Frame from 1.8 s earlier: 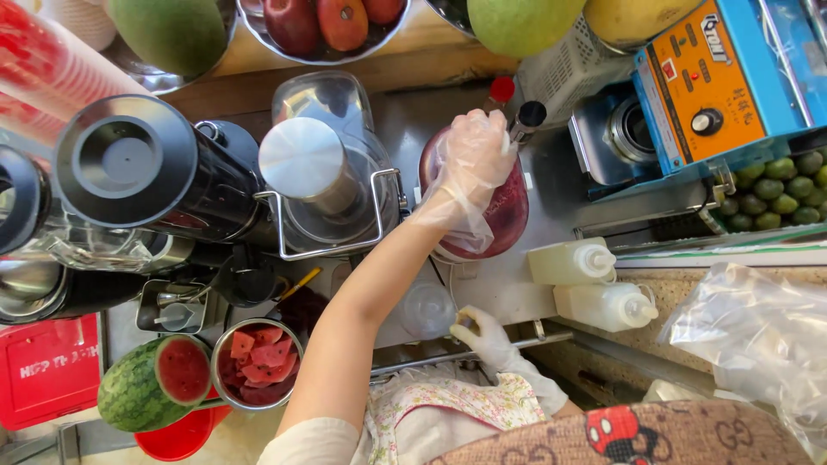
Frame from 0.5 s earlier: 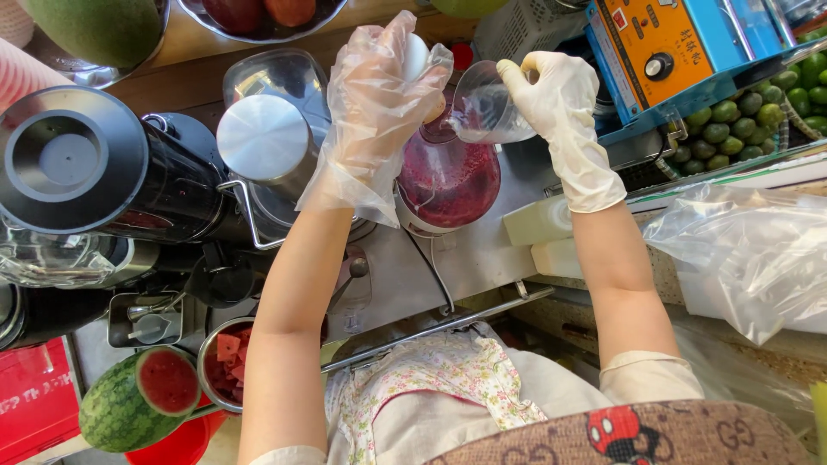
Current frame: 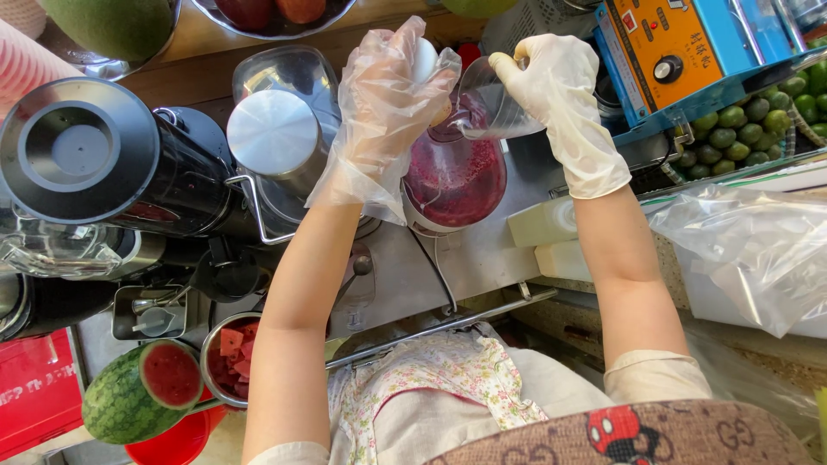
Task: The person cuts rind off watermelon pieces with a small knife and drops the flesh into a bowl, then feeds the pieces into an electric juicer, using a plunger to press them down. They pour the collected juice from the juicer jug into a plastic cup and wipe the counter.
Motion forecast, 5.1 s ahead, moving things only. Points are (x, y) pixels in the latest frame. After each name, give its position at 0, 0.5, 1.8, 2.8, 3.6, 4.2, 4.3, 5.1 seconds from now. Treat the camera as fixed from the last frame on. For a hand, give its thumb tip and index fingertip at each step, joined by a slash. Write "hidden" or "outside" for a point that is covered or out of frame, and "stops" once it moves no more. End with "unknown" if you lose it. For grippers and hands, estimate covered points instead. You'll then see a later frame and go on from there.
white juicer plunger: (423, 65) (424, 63) (449, 136) (438, 162) stops
clear plastic measuring cup: (498, 99) (494, 99) (533, 196) outside (82, 402) (88, 386) (90, 381) (67, 413)
left hand: (446, 77)/(419, 19) (447, 77)/(416, 20) (476, 146)/(453, 114) outside (81, 417)/(82, 411) (90, 408)/(99, 411) (90, 410)/(94, 414) (73, 448)/(47, 443)
right hand: (492, 60)/(517, 62) (480, 54)/(510, 58) (596, 182)/(583, 213) (298, 459)/(276, 443) (403, 206)/(394, 196) (380, 205)/(377, 192) (381, 201)/(377, 188) (366, 372)/(367, 359)

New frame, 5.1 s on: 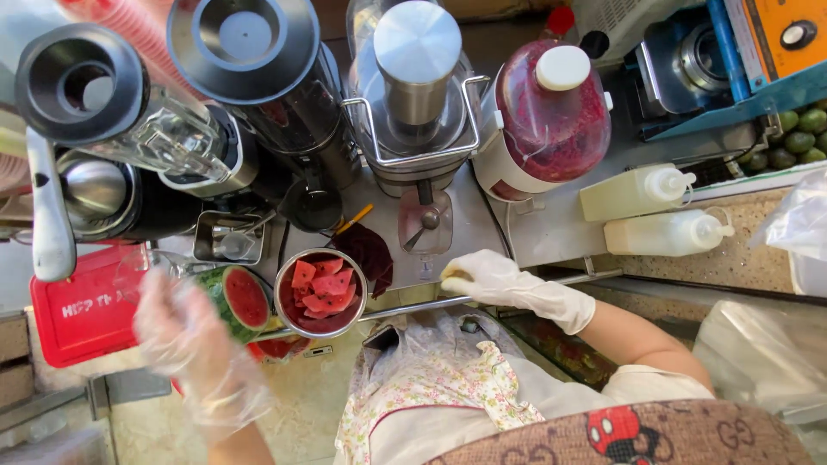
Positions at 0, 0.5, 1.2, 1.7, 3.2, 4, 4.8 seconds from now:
clear plastic juice jug: hidden hidden hidden hidden (506, 247) (308, 377) (237, 343)
left hand: (183, 288)/(162, 276) (384, 224)/(400, 185) (558, 159)/(560, 134) (602, 103)/(604, 63) (370, 309)/(356, 280) outside outside
right hand: (447, 287)/(445, 277) (394, 350)/(385, 346) (515, 215)/(526, 208) (519, 210)/(522, 211) (519, 285)/(525, 286) (324, 387)/(330, 381) (258, 319)/(264, 336)

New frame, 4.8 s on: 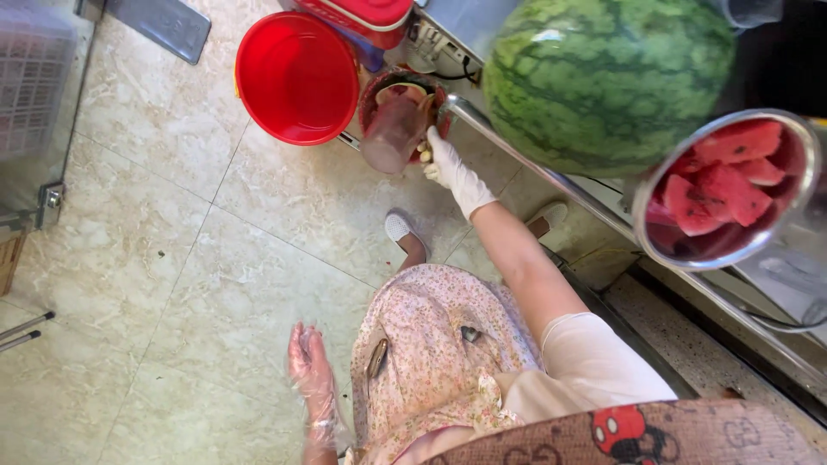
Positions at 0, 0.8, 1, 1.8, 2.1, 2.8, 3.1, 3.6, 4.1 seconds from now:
clear plastic juice jug: (394, 132) outside (808, 297) hidden hidden hidden hidden hidden hidden
watermelon piece: hidden hidden hidden (461, 149) (469, 140) (431, 134) (641, 226) outside outside
left hand: (316, 335)/(300, 321) outside outside (737, 224)/(730, 211) (577, 181)/(567, 163) (468, 146)/(454, 139) (710, 254)/(718, 231) outside outside
right hand: (433, 126)/(424, 148) outside (811, 309)/(800, 309) outside outside outside outside outside outside

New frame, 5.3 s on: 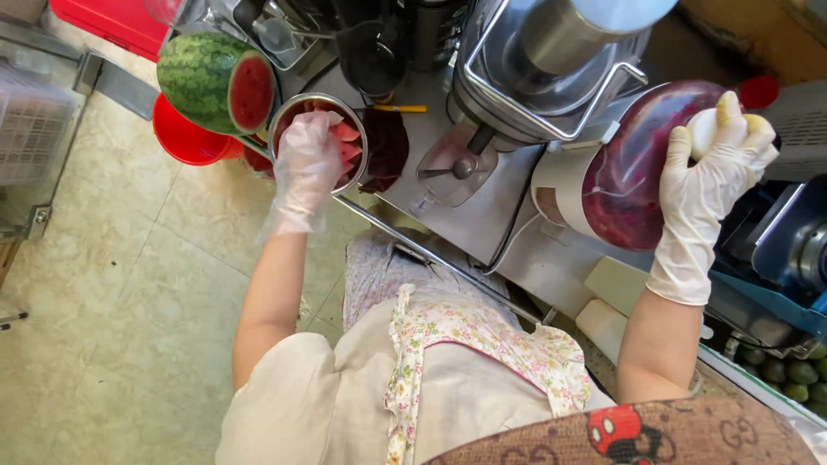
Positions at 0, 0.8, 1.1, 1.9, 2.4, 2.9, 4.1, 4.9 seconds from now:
white juicer plunger: (711, 133) (801, 169) (801, 163) (791, 153) (742, 146) hidden (782, 157) outside
watermelon piece: (323, 127) (325, 113) (655, 212) hidden hidden hidden hidden hidden
watermelon piece: hidden hidden (432, 163) (432, 163) (350, 151) (372, 129) hidden hidden
watermelon piece: hidden hidden hidden hidden hidden hidden (393, 176) (373, 164)
left hand: (332, 139)/(339, 120) (320, 125)/(319, 101) (621, 211)/(670, 185) (551, 183)/(575, 167) (353, 160)/(364, 133) (374, 144)/(377, 128) (482, 173)/(500, 156) (370, 185)/(365, 164)
right hand: (674, 148)/(718, 114) outside outside (732, 160)/(798, 119) (708, 161)/(750, 127) unknown

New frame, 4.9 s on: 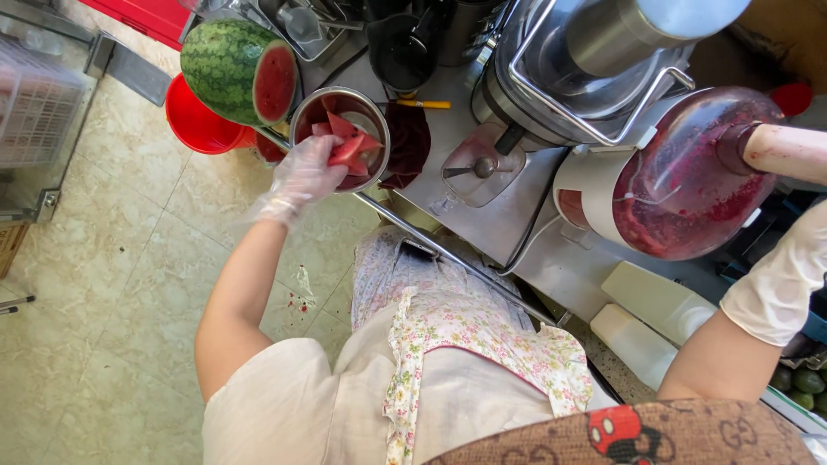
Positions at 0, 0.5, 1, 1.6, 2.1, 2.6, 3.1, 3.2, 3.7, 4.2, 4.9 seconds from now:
white juicer plunger: (813, 175) outside outside outside (769, 159) outside outside outside outside outside (813, 180)
watermelon piece: (351, 150) (759, 185) outside outside hidden hidden hidden hidden hidden hidden hidden
long watermelon slice: (364, 130) (364, 130) (364, 130) (364, 130) (364, 130) (370, 138) (382, 112) (448, 138) outside outside hidden
left hand: (348, 172)/(345, 150) (714, 216)/(762, 170) (822, 160)/outside (737, 198)/(782, 189) (367, 137)/(380, 120) (381, 155)/(384, 135) (388, 118)/(385, 110) (447, 147)/(452, 124) outside outside (677, 226)/(708, 201)

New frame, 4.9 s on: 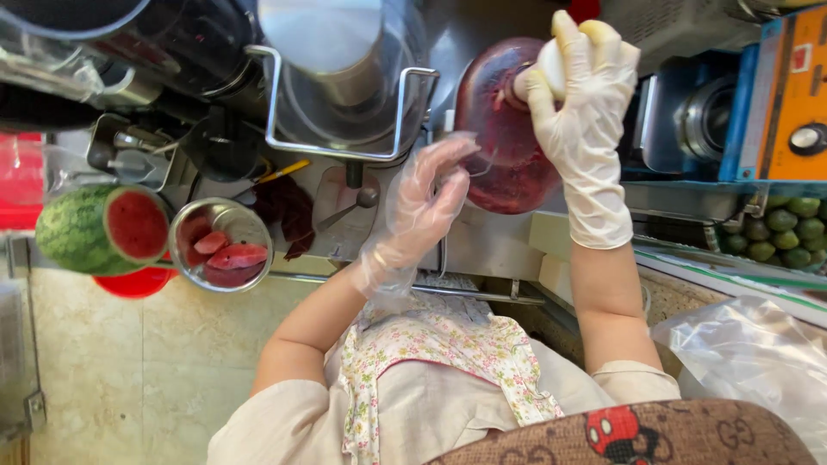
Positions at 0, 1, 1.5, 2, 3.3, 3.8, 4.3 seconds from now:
white juicer plunger: (548, 72) (574, 67) (604, 63) (624, 66) (529, 79) (610, 67) (641, 65)
watermelon piece: (238, 256) (237, 240) (238, 221) (353, 224) hidden hidden hidden
small watermelon piece: (211, 242) (211, 242) (211, 242) (211, 242) (188, 225) (234, 219) (524, 140)
left hand: (459, 175)/(461, 143) (268, 227)/(260, 220) (257, 211)/(253, 198) (365, 239)/(368, 205) (223, 224)/(205, 208) (241, 228)/(234, 215) (523, 156)/(542, 107)
right hand: (541, 80)/(570, 26) (577, 75)/(600, 26) (657, 42)/(678, 19) (699, 64)/(670, 48) (512, 104)/(522, 59) (671, 48)/(676, 20) (720, 59)/(688, 43)

